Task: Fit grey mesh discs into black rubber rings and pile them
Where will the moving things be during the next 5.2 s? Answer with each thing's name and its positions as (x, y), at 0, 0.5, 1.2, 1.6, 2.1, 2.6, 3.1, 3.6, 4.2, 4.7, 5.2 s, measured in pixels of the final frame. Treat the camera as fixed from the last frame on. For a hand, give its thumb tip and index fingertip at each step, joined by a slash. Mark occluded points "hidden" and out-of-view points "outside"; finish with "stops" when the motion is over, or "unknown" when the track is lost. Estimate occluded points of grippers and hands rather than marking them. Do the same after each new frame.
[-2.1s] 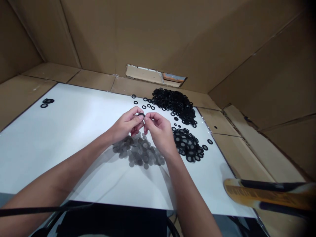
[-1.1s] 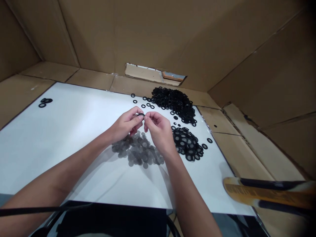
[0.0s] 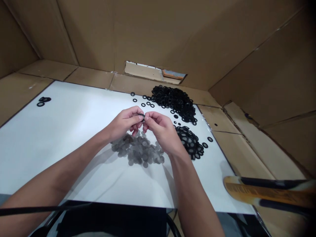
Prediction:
black rubber ring with mesh disc: (142, 117) (142, 116) (143, 113) (144, 113) (143, 114) (144, 115) (145, 114) (144, 115) (144, 115) (190, 136) hidden
left hand: (144, 117)/(142, 120) (144, 116)/(142, 119) (148, 113)/(145, 117) (147, 114)/(146, 119) (146, 115)/(143, 120) (146, 115)/(144, 121) (148, 115)/(143, 121) (147, 115)/(143, 121) (147, 116)/(144, 122) (142, 112)/(142, 112) (136, 112)/(137, 111)
right hand: (144, 117)/(145, 123) (145, 117)/(145, 119) (144, 114)/(146, 116) (145, 115)/(147, 118) (145, 113)/(146, 116) (146, 113)/(146, 118) (147, 113)/(147, 117) (146, 114)/(147, 117) (145, 113)/(146, 117) (196, 134)/(195, 141) (172, 113)/(171, 114)

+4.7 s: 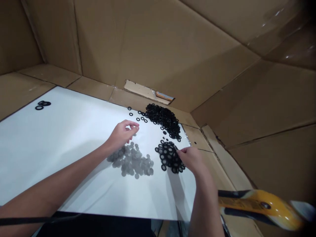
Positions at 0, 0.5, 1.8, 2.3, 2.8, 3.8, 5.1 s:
grey mesh disc: hidden hidden (145, 136) (139, 128) (140, 132) stops
left hand: (139, 127)/(139, 127) (134, 126)/(134, 125) (140, 131)/(137, 132) (139, 130)/(135, 131) (141, 132)/(138, 134) (139, 130)/(136, 133) (141, 130)/(139, 135)
right hand: (180, 150)/(180, 156) (162, 129)/(161, 130) (146, 137)/(143, 135) (139, 128)/(139, 127) (142, 130)/(140, 133) stops

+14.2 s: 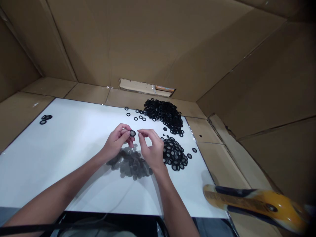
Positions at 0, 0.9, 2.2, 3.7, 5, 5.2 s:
left hand: (130, 131)/(130, 132) (134, 134)/(133, 136) (135, 138)/(134, 140) (136, 136)/(135, 139) (133, 133)/(132, 135) (134, 134)/(133, 136)
right hand: (141, 135)/(136, 133) (136, 135)/(135, 136) (137, 138)/(136, 139) (136, 136)/(136, 139) stops

